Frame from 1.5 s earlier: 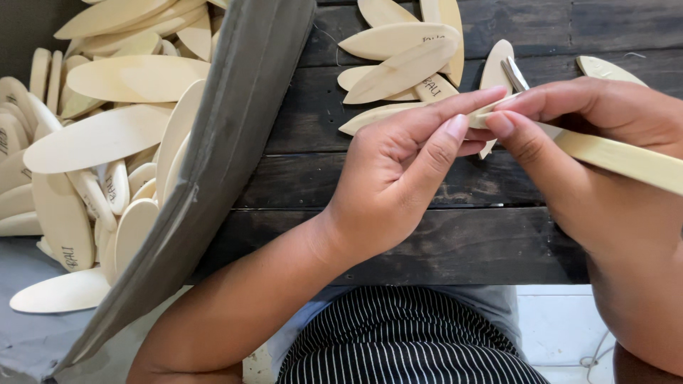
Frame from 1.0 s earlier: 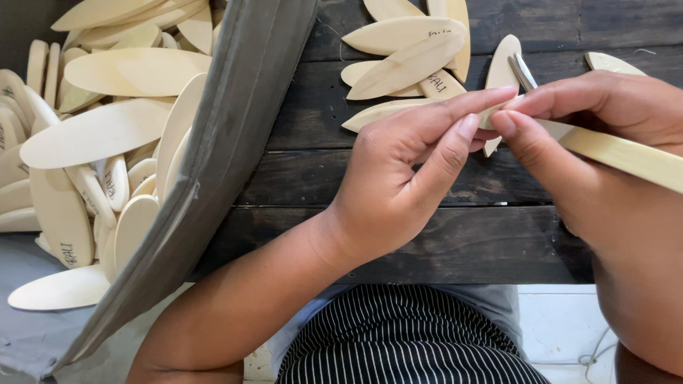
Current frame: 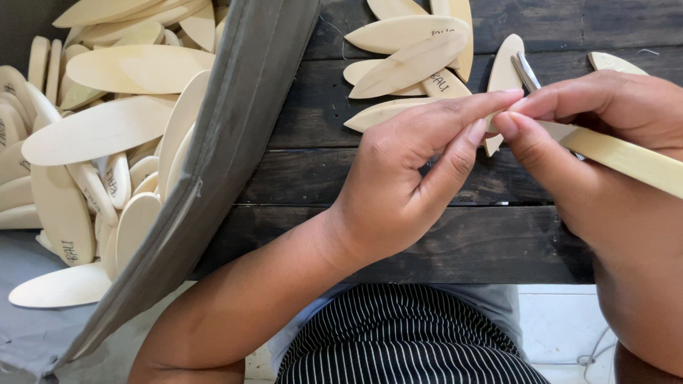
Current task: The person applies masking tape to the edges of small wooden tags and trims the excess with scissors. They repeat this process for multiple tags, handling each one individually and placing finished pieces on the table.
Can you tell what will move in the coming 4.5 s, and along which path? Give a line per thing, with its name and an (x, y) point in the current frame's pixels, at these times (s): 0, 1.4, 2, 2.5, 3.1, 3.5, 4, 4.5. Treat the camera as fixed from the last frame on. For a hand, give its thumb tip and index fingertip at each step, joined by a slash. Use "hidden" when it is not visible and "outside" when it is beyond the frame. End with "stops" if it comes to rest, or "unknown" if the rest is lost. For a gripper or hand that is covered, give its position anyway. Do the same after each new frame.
small surfboard-shaped wooden tag: (495, 116) (527, 92) (536, 96) (535, 95) (542, 96) (541, 96) (541, 93) (545, 101)
roll of cream masking tape: (627, 160) (643, 176) (642, 187) (639, 188) (642, 192) (634, 197) (635, 200) (641, 205)
left hand: (478, 135)/(514, 98) (478, 120)/(506, 89) (479, 127)/(513, 96) (478, 127)/(510, 97) (481, 134)/(518, 99) (487, 135)/(510, 105) (490, 132)/(511, 97) (499, 145)/(518, 108)
right hand: (500, 111)/(516, 112) (517, 108)/(566, 111) (514, 107)/(568, 119) (501, 113)/(573, 119) (514, 111)/(576, 126) (511, 112)/(566, 127) (512, 113)/(545, 114) (522, 130)/(550, 127)

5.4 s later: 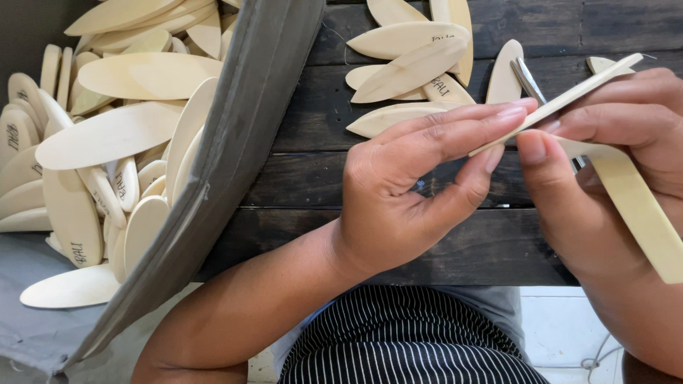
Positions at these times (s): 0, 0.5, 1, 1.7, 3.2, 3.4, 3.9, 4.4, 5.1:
small surfboard-shaped wooden tag: (554, 106) (547, 110) (542, 111) (547, 111) (526, 106) (532, 109) (536, 108) (544, 106) (505, 92)
roll of cream masking tape: (638, 211) (632, 214) (623, 215) (624, 216) (634, 207) (635, 209) (636, 208) (629, 200) (612, 201)
left hand: (495, 150)/(519, 118) (490, 153)/(510, 125) (494, 152)/(504, 133) (495, 152)/(509, 136) (480, 141)/(483, 132) (485, 140)/(490, 135) (491, 140)/(494, 139) (484, 146)/(486, 141) (470, 117)/(480, 92)
right hand: (531, 133)/(562, 133) (517, 134)/(555, 137) (516, 137)/(541, 138) (518, 134)/(549, 138) (502, 141)/(556, 133) (513, 133)/(563, 135) (520, 126)/(563, 132) (512, 120)/(586, 102) (484, 131)/(576, 72)

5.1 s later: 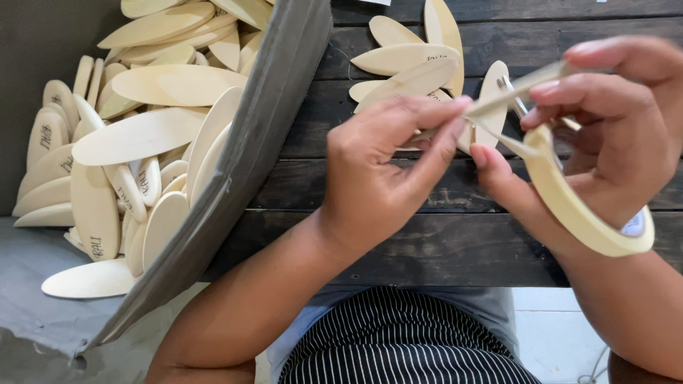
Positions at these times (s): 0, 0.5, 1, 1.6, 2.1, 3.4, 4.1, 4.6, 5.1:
small surfboard-shaped wooden tag: (491, 103) (511, 96) (523, 109) (523, 110) (524, 111) (485, 124) (473, 106) (490, 120) (486, 116)
roll of cream masking tape: (585, 197) (602, 196) (609, 198) (611, 199) (611, 200) (587, 196) (594, 190) (595, 196) (591, 191)
left hand: (461, 124)/(469, 102) (463, 125)/(471, 105) (476, 137)/(486, 114) (476, 138)/(486, 119) (475, 140)/(487, 117) (468, 137)/(475, 123) (447, 121)/(451, 118) (464, 137)/(471, 123) (462, 136)/(474, 115)
right hand: (474, 138)/(550, 87) (515, 114)/(537, 115) (526, 119)/(559, 118) (528, 117)/(562, 113) (527, 116)/(560, 112) (499, 140)/(515, 120) (477, 124)/(509, 119) (501, 119)/(527, 120) (487, 120)/(538, 107)

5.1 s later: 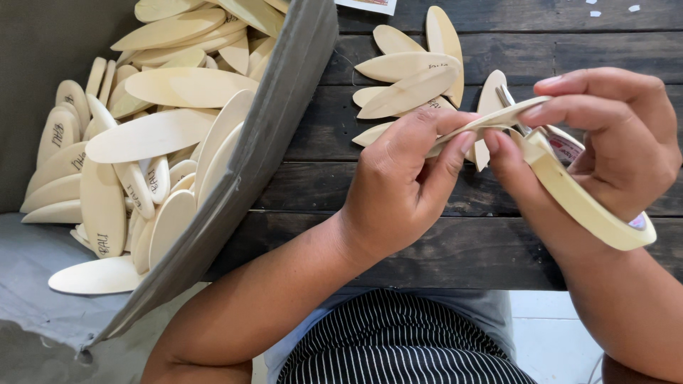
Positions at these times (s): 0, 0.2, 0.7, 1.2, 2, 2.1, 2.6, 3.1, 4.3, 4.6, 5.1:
small surfboard-shaped wooden tag: (487, 122) (491, 121) (489, 124) (491, 125) (488, 130) (481, 134) (477, 134) (470, 134) (483, 130) (471, 133) (463, 110)
roll of cream masking tape: (587, 194) (584, 197) (581, 201) (581, 200) (583, 200) (579, 202) (579, 200) (583, 201) (582, 200) (572, 197) (587, 186)
left hand: (465, 139)/(475, 120) (463, 141)/(477, 121) (464, 142)/(473, 124) (467, 145)/(475, 127) (471, 147)/(480, 133) (470, 146)/(473, 144) (474, 141)/(466, 143) (468, 136)/(454, 141) (478, 141)/(466, 138) (467, 138)/(469, 139) (453, 117)/(450, 116)
right hand: (488, 126)/(537, 114) (482, 129)/(518, 122) (488, 134)/(521, 129) (495, 130)/(525, 129) (495, 126)/(528, 129) (486, 130)/(520, 131) (490, 132)/(515, 131) (499, 138)/(509, 132) (493, 125)/(518, 133) (476, 128)/(518, 134) (492, 122)/(548, 101)

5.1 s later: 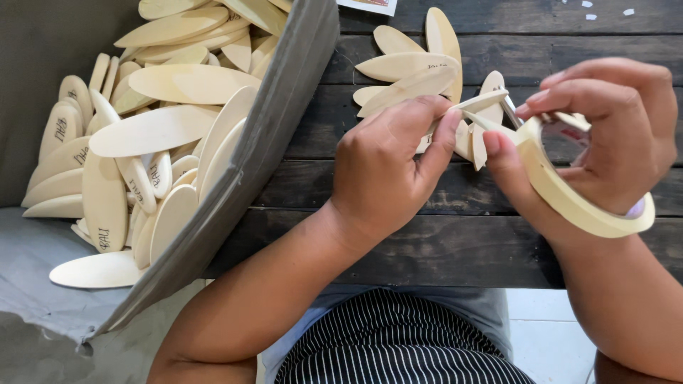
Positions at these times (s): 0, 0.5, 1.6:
small surfboard-shaped wooden tag: (461, 109) (481, 115) (490, 123)
left hand: (451, 116)/(448, 115) (462, 128)/(464, 119) (468, 137)/(471, 124)
right hand: (489, 121)/(543, 101) (496, 117)/(522, 123) (508, 111)/(535, 119)

